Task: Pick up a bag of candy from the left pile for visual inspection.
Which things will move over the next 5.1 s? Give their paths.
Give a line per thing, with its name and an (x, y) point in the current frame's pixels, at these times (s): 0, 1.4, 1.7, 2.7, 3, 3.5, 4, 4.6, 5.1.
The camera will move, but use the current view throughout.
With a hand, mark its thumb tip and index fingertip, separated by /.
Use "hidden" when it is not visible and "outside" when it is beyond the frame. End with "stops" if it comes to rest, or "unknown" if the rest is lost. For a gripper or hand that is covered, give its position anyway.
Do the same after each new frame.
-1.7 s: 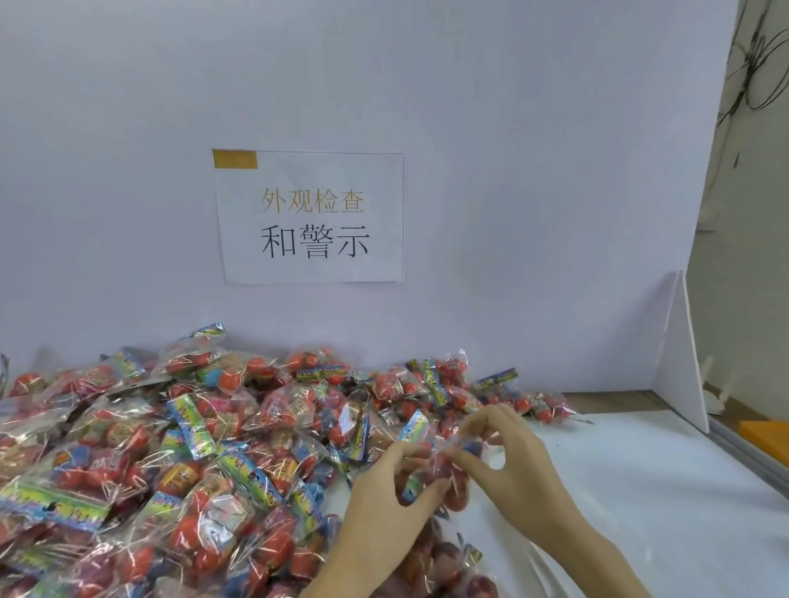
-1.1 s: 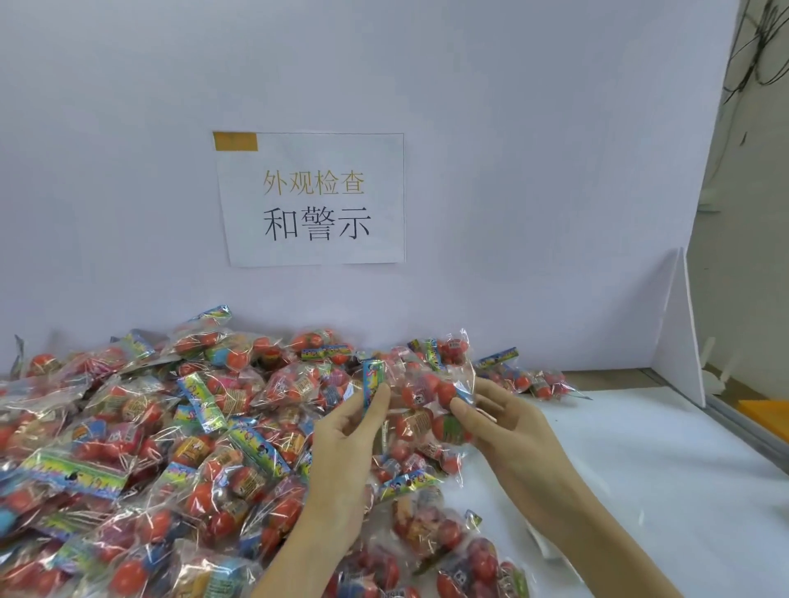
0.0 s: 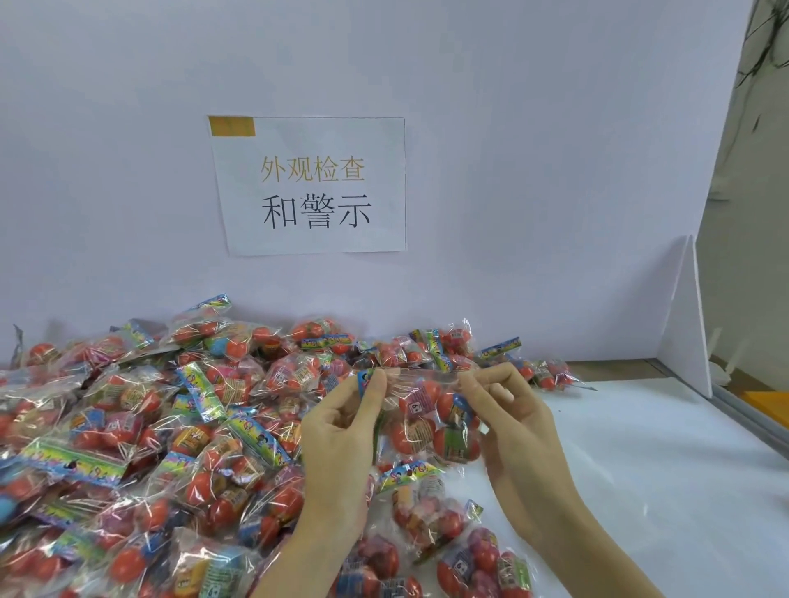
clear bag of red candy eggs: (427, 417) (434, 439) (435, 453) (428, 426) (432, 426) (430, 415) (432, 397) (447, 404) (440, 391)
left hand: (381, 375)/(394, 376) (401, 396)/(408, 400) (415, 403)/(419, 407) (396, 393)/(411, 391) (391, 391)/(406, 395) (387, 383)/(404, 396) (407, 404)/(396, 384) (428, 425)/(440, 383) (401, 404)/(397, 380)
right hand: (464, 384)/(465, 398) (469, 379)/(443, 394) (460, 385)/(435, 409) (463, 386)/(442, 407) (462, 386)/(453, 419) (463, 391)/(486, 440) (463, 391)/(460, 409) (452, 400)/(432, 401) (450, 404)/(440, 387)

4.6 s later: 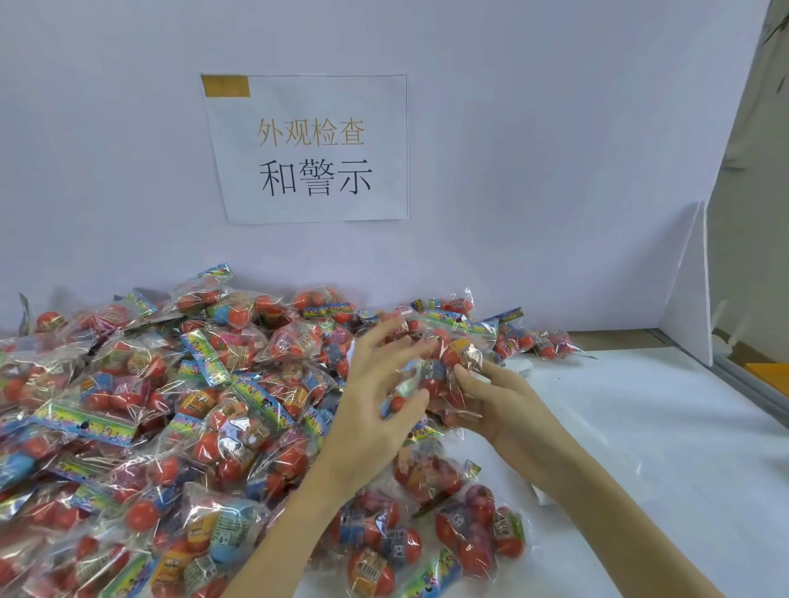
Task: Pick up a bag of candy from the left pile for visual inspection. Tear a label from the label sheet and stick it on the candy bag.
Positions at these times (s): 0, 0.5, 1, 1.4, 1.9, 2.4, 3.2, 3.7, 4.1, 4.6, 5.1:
clear bag of red candy eggs: (446, 367) (440, 356) (404, 375) (407, 402) (424, 412) (423, 416) (416, 435) (412, 450) (412, 448) (416, 439) (414, 427)
white label sheet: (565, 454) (565, 454) (565, 454) (565, 454) (535, 438) (537, 454) (515, 459) (516, 460) (513, 458) (507, 455) (506, 455)
left hand: (427, 388)/(439, 347) (401, 369)/(397, 346) (379, 354)/(385, 359) (404, 360)/(386, 339) (390, 376)/(409, 372) (382, 386)/(412, 399) (455, 382)/(444, 365) (429, 371)/(436, 397) (429, 370)/(434, 398) (423, 368)/(410, 409) (425, 367)/(411, 410)
right hand: (452, 363)/(432, 365) (450, 369)/(440, 353) (430, 382)/(441, 410) (436, 378)/(429, 413) (499, 400)/(523, 361) (497, 361)/(504, 361) (461, 363)/(453, 362) (452, 369)/(441, 355) (450, 369)/(442, 360) (458, 376)/(439, 356) (445, 376)/(443, 375)

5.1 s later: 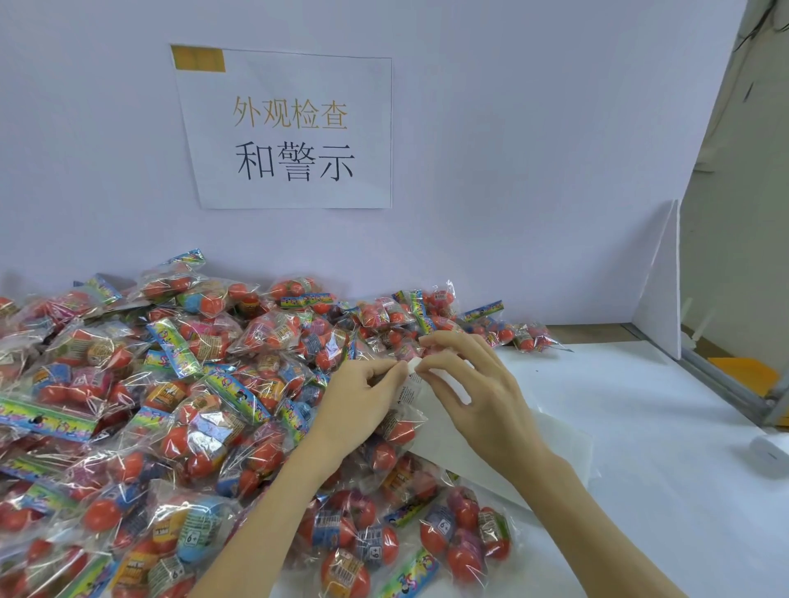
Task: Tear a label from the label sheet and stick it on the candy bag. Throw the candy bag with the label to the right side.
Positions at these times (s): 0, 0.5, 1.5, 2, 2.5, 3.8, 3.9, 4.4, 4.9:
clear bag of red candy eggs: (394, 419) (387, 391) (363, 341) (382, 350) (383, 351) hidden hidden hidden hidden
clear bag of red candy eggs: (409, 483) (409, 483) (409, 483) (409, 483) (409, 483) (409, 483) (409, 463) (400, 399) (398, 389)
white label sheet: (487, 446) (511, 431) stops
small white printed label: (413, 365) (431, 361) (420, 369) (409, 380) (410, 381) hidden hidden hidden hidden
left hand: (407, 359)/(392, 403) (386, 371)/(380, 335) (368, 351)/(352, 295) (389, 355)/(400, 329) (407, 374)/(393, 325) (437, 441)/(419, 440) (446, 484)/(436, 447) (411, 375)/(389, 377) (388, 358)/(383, 339)
right hand: (427, 368)/(425, 366) (437, 355)/(433, 367) (427, 363)/(419, 375) (420, 370)/(414, 380) (417, 376)/(414, 382) (460, 346)/(446, 341) (447, 362)/(437, 363) (436, 356)/(410, 382) (428, 357)/(413, 360)

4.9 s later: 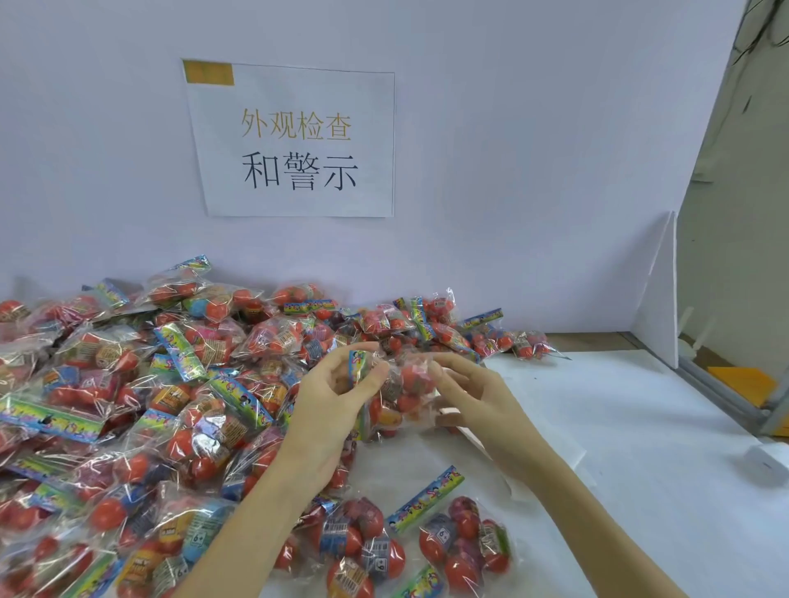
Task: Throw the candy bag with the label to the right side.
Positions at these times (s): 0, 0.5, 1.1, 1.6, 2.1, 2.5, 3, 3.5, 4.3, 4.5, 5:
clear bag of red candy eggs: (397, 395) (408, 396) (409, 395) (431, 402) (412, 390) (409, 399) (429, 404) (416, 417) (406, 413) (406, 414) (366, 394)
left hand: (387, 364)/(383, 345) (378, 355)/(374, 382) (372, 352)/(367, 381) (398, 369)/(400, 384) (389, 371)/(392, 372) (385, 359)/(389, 375) (396, 366)/(400, 384) (398, 364)/(404, 361) (393, 372)/(399, 375) (392, 370)/(399, 375) (329, 344)/(342, 355)
right hand: (427, 363)/(412, 366) (451, 345)/(431, 372) (455, 346)/(447, 382) (452, 349)/(439, 371) (437, 356)/(424, 362) (438, 356)/(419, 356) (455, 340)/(429, 370) (426, 381)/(417, 401) (408, 386)/(405, 389) (411, 383)/(406, 392) (436, 360)/(419, 379)

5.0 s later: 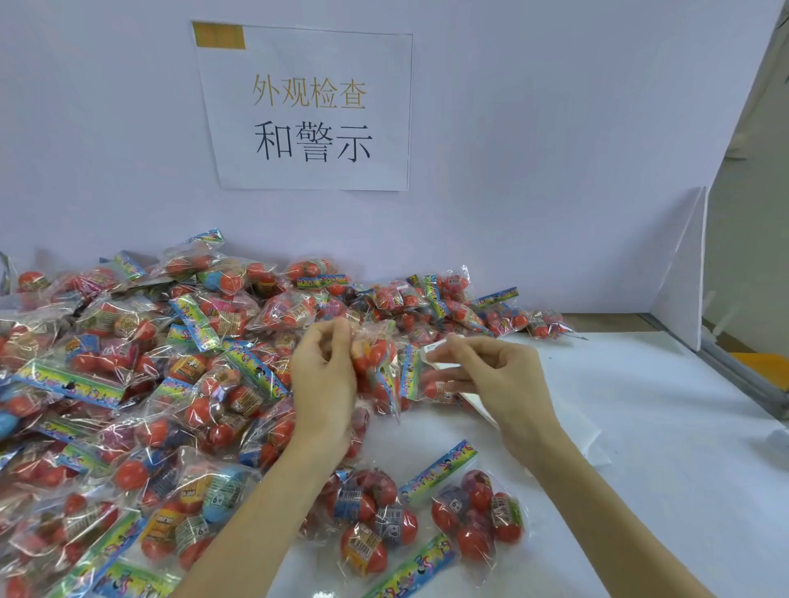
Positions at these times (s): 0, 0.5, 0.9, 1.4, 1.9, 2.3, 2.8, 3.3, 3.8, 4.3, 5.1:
clear bag of red candy eggs: (380, 367) (412, 370) (422, 365) (423, 334) (445, 356) (444, 350) (451, 368) (441, 370) (424, 360) (401, 372) (399, 398)
left hand: (343, 317)/(355, 328) (374, 321)/(377, 338) (386, 317)/(400, 342) (392, 324)/(399, 321) (436, 384)/(443, 350) (405, 351)/(407, 342) (405, 362)/(408, 359) (421, 361)/(424, 356) (390, 332)/(399, 352) (388, 327)/(392, 347) (383, 350)/(381, 329)
right hand: (452, 334)/(434, 354) (443, 331)/(449, 364) (459, 330)/(450, 357) (458, 331)/(454, 351) (454, 331)/(435, 344) (455, 323)/(441, 337) (464, 335)/(452, 334) (470, 319)/(447, 334) (455, 326)/(431, 336) (425, 351)/(410, 374) (434, 395)/(438, 349)

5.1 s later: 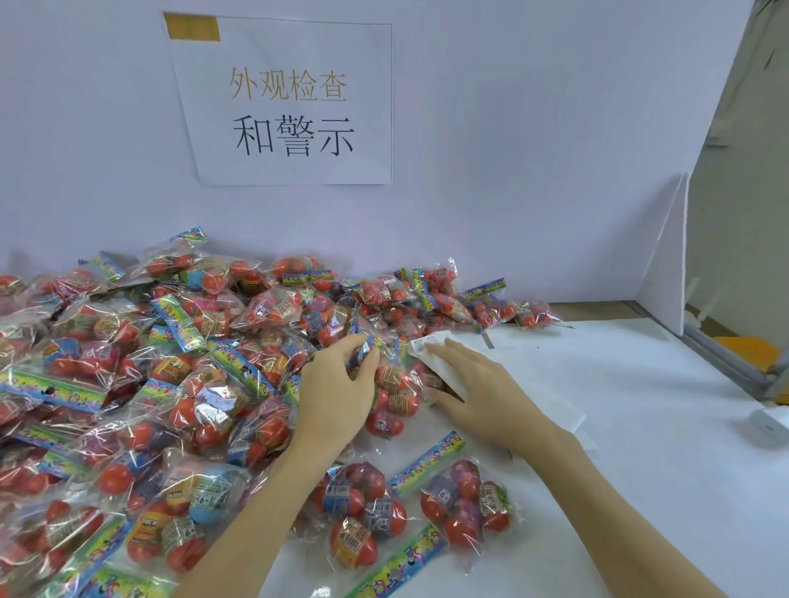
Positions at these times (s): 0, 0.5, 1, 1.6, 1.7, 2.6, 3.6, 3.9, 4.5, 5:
clear bag of red candy eggs: (387, 392) (388, 418) (388, 418) (389, 424) (389, 424) (387, 422) (386, 418) (380, 382) (371, 335) (377, 350)
white label sheet: (499, 397) (493, 408) (493, 417) (494, 414) (494, 414) (491, 414) (488, 414) (495, 410) stops
small white printed label: hidden hidden hidden hidden hidden hidden (425, 350) (451, 330) (433, 322) (402, 363)
left hand: (369, 345)/(368, 324) (411, 366)/(399, 370) (395, 362)/(401, 369) (404, 375)/(409, 370) (403, 373)/(408, 369) (405, 378)/(407, 376) (403, 371)/(405, 375) (373, 355)/(399, 336) (366, 320)/(377, 319) (381, 318)/(387, 327)
right hand: (423, 388)/(426, 342) (424, 378)/(415, 365) (421, 377)/(402, 362) (422, 377)/(407, 367) (424, 373)/(409, 366) (422, 381)/(410, 376) (445, 346)/(439, 343) (463, 333)/(461, 329) (441, 328)/(437, 298) (413, 359)/(411, 326)

